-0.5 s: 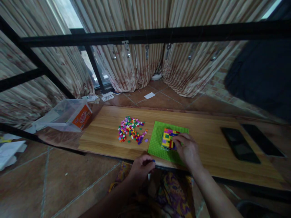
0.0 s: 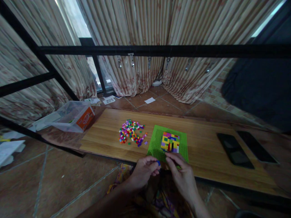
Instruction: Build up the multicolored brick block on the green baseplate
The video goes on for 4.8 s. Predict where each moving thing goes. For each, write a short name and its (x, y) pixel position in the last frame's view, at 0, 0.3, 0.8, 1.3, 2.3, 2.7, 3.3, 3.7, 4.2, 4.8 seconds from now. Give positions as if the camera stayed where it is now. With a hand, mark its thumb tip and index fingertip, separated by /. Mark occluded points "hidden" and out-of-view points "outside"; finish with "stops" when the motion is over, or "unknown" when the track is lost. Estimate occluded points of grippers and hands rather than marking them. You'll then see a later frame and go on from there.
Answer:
small dark blue brick: (159, 163) (166, 165) (177, 149) (172, 148) (154, 147) (148, 146) (146, 145) stops
left hand: (161, 162)/(159, 164) (168, 164)/(166, 170) (167, 152)/(165, 156) (152, 150)/(152, 152) (146, 145)/(148, 144) (142, 146)/(143, 140) (125, 145)/(127, 142) stops
right hand: (168, 159)/(165, 154) (167, 169)/(163, 161) (178, 151)/(176, 148) (171, 149)/(169, 146) (150, 145)/(147, 143) (149, 143)/(146, 140) (137, 135)/(134, 134) (135, 135)/(134, 135) (135, 133)/(133, 134) (175, 149)/(176, 149)

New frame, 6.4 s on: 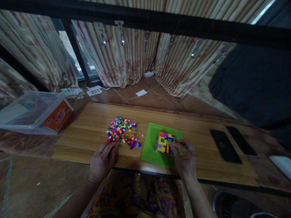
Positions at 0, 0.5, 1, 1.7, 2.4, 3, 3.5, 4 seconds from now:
small yellow brick: hidden hidden hidden hidden hidden (149, 175) (157, 177) (146, 168)
left hand: (115, 149)/(116, 144) (115, 149)/(116, 144) (114, 149)/(117, 144) (115, 150)/(118, 145) (114, 149)/(117, 144) (119, 150)/(121, 143) (136, 147)/(139, 146) (137, 152)/(139, 150)
right hand: (173, 145)/(171, 144) (173, 150)/(170, 145) (182, 150)/(180, 142) (132, 144)/(129, 142) (133, 140)/(129, 143) (152, 180)/(146, 177) (160, 179)/(155, 175) (148, 170)/(145, 167)

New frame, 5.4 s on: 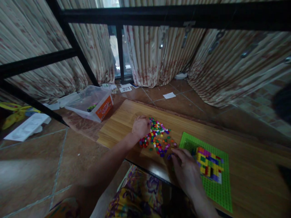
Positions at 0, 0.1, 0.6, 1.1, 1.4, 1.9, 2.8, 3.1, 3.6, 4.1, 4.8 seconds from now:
small light purple brick: hidden hidden hidden (164, 157) (193, 172) (217, 167) (215, 165) (215, 164) (222, 168) (222, 168) hidden
small light purple brick: hidden hidden (151, 122) (156, 151) (163, 159) (166, 162) (166, 162) (166, 162) (184, 172) (222, 203) (222, 171)
left hand: (149, 124)/(150, 126) (149, 124)/(150, 126) (149, 124)/(150, 124) (157, 153)/(158, 150) (164, 162)/(165, 157) (166, 165)/(168, 162) (166, 164)/(168, 163) (166, 164)/(168, 162) (185, 174)/(186, 167) (221, 205)/(221, 185) (210, 174)/(218, 168)
right hand: (175, 154)/(170, 150) (172, 157)/(169, 152) (172, 159)/(167, 155) (167, 157)/(163, 158) (197, 176)/(191, 171) (225, 171)/(215, 166) (221, 164)/(220, 159) (219, 163)/(218, 159) (239, 181)/(231, 171) (229, 212)/(219, 202) (230, 175)/(220, 171)

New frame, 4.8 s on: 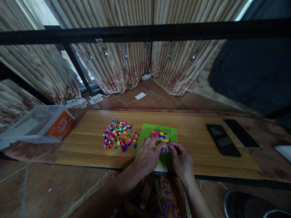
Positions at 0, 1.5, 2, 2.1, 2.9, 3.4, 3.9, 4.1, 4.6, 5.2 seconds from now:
small yellow-orange brick: hidden hidden hidden hidden hidden hidden hidden hidden (135, 142) (162, 154)
left hand: (160, 151)/(166, 143) (159, 152)/(165, 143) (159, 151)/(166, 143) (159, 152)/(167, 143) (162, 151)/(166, 143) (146, 160)/(156, 145) (91, 149)/(91, 139) (92, 144)/(93, 136) (93, 144)/(96, 138) (93, 142)/(96, 138)
right hand: (171, 145)/(169, 145) (168, 145)/(165, 143) (168, 146)/(165, 141) (168, 146)/(165, 141) (167, 140)/(168, 138) (182, 150)/(181, 146) (157, 169)/(157, 164) (141, 161)/(139, 158) (135, 141)/(134, 143) (163, 156)/(164, 155)

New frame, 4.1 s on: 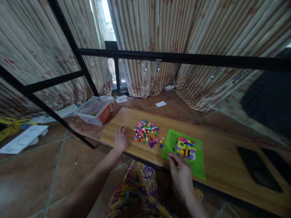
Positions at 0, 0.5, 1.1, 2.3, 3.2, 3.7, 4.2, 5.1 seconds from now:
small yellow-orange brick: hidden (160, 142) (189, 158) (191, 149) hidden hidden hidden hidden
right hand: (170, 157)/(166, 155) (161, 140)/(159, 142) (191, 159)/(190, 159) (191, 149)/(193, 150) (178, 160)/(178, 159) (157, 148)/(155, 148) (148, 139)/(147, 139) (154, 145)/(152, 144)

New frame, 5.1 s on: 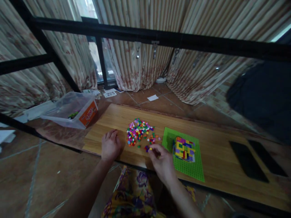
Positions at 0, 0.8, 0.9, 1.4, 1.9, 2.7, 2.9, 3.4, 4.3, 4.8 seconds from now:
small orange-yellow brick: (151, 149) (195, 152) (195, 152) (196, 151) (198, 152) (201, 156) (200, 156) (195, 152) (195, 153) (179, 143)
right hand: (151, 150)/(148, 150) (197, 153)/(195, 152) (197, 153)/(194, 152) (198, 153)/(196, 151) (199, 154)/(196, 153) (204, 157)/(203, 156) (201, 158)/(201, 154) (196, 152)/(195, 151) (195, 152)/(195, 151) (180, 145)/(178, 144)

